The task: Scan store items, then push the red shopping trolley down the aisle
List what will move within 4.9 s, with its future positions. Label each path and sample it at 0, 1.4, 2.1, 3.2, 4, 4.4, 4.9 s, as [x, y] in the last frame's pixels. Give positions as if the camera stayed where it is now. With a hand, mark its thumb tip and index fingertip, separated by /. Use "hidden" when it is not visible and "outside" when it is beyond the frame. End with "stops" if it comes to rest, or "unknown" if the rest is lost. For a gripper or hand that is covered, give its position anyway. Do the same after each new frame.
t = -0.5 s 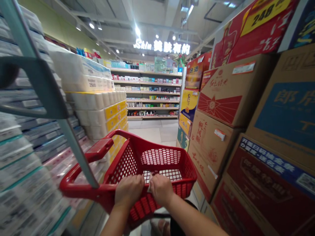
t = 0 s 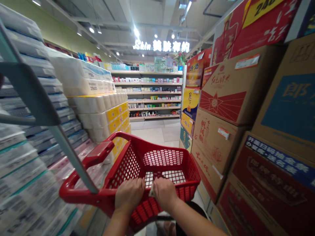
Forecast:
red shopping trolley: [146, 177] [145, 178] [137, 191] [138, 190] [149, 192] [139, 217] [129, 235]
small whitish cleaning cloth: [152, 191] [146, 188] [147, 194] [147, 195] [152, 195] outside outside
left hand: [143, 179]/[140, 186] [129, 187]/[129, 187] [127, 195]/[126, 199] [129, 201]/[131, 202] [136, 206]/[141, 199] outside outside
right hand: [155, 183]/[155, 185] [148, 189]/[141, 183] [148, 196]/[141, 195] [152, 195]/[144, 188] [160, 208]/[149, 206] outside outside

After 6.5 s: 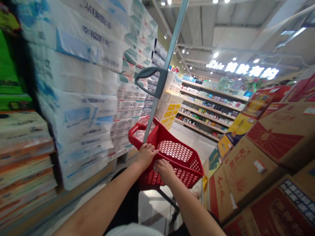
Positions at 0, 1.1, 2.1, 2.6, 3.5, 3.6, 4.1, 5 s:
small whitish cleaning cloth: [157, 166] [160, 159] [165, 159] [166, 160] [171, 157] [169, 159] [174, 158] [169, 163]
left hand: [155, 153]/[158, 151] [155, 157]/[160, 150] [154, 157]/[161, 151] [154, 159]/[162, 151] [154, 159]/[162, 152] [154, 159]/[162, 152] [154, 159]/[162, 152] [157, 160]/[163, 153]
right hand: [156, 167]/[154, 166] [161, 162]/[157, 159] [166, 162]/[163, 157] [170, 161]/[164, 154] [173, 163]/[169, 157] [173, 165]/[168, 158] [177, 163]/[173, 159] [173, 168]/[168, 158]

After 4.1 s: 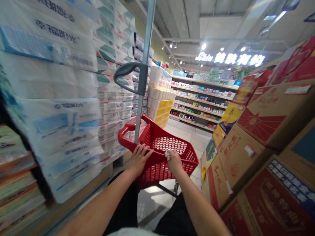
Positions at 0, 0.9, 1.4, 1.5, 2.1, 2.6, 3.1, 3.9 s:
small whitish cleaning cloth: [167, 155] [163, 161] [169, 163] [168, 161] [177, 166] [173, 166] [177, 167] [172, 170]
right hand: [170, 160]/[166, 156] [167, 165]/[161, 156] [172, 164]/[167, 157] [171, 165]/[167, 157] [180, 165]/[177, 162] [177, 170]/[173, 160] [180, 170]/[176, 161] [174, 174]/[169, 167]

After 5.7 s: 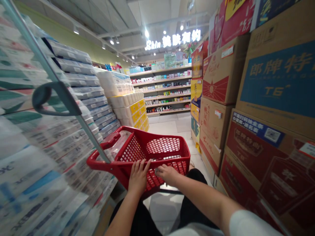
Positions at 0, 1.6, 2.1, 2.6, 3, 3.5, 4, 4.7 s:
small whitish cleaning cloth: [158, 171] [156, 168] [156, 168] [156, 168] [153, 171] [156, 176] [163, 176] [173, 173]
right hand: [160, 178]/[154, 172] [160, 171]/[153, 168] [160, 171]/[153, 168] [159, 170]/[152, 167] [158, 176]/[152, 173] [159, 178]/[153, 176] [166, 178]/[160, 177] [175, 176]/[170, 175]

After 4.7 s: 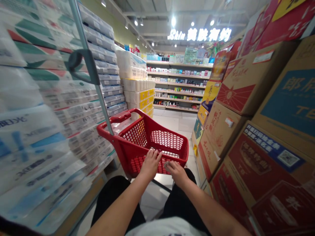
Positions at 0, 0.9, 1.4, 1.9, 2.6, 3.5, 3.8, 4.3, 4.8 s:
red shopping trolley: [146, 144] [147, 144] [146, 143] [146, 143] [143, 144] [148, 147] [150, 147] [154, 146] [155, 146]
small whitish cleaning cloth: [168, 167] [169, 169] [170, 173] [171, 171] [162, 175] [169, 183] [166, 179] [155, 174] [158, 173]
left hand: [157, 163]/[162, 152] [152, 162]/[158, 152] [158, 165]/[166, 156] [157, 165]/[163, 156] [151, 176]/[156, 167] [158, 184]/[160, 181] [153, 181]/[155, 179] [144, 178]/[152, 165] [140, 175]/[148, 162]
right hand: [169, 170]/[165, 168] [170, 171]/[167, 169] [172, 174]/[168, 172] [176, 174]/[170, 171] [164, 177]/[159, 174] [173, 184]/[167, 180] [171, 183]/[165, 177] [156, 179]/[153, 175] [162, 177]/[157, 172]

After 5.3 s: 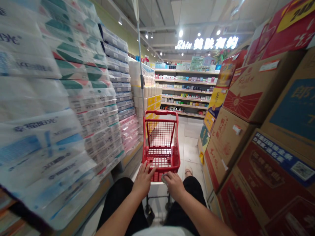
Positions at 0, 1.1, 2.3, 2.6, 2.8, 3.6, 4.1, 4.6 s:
small whitish cleaning cloth: [165, 178] [169, 179] [168, 177] [171, 173] [168, 175] [166, 185] [167, 173] [163, 169]
left hand: [146, 178]/[157, 166] [155, 181]/[161, 168] [145, 177]/[150, 168] [144, 178]/[150, 168] [144, 178]/[150, 168] [143, 178]/[150, 168] [150, 180]/[156, 167] [150, 181]/[155, 167]
right hand: [166, 182]/[163, 178] [172, 180]/[167, 177] [172, 176]/[168, 168] [175, 171]/[172, 164] [171, 171]/[169, 165] [170, 179]/[167, 176] [171, 176]/[166, 172] [166, 172]/[160, 166]

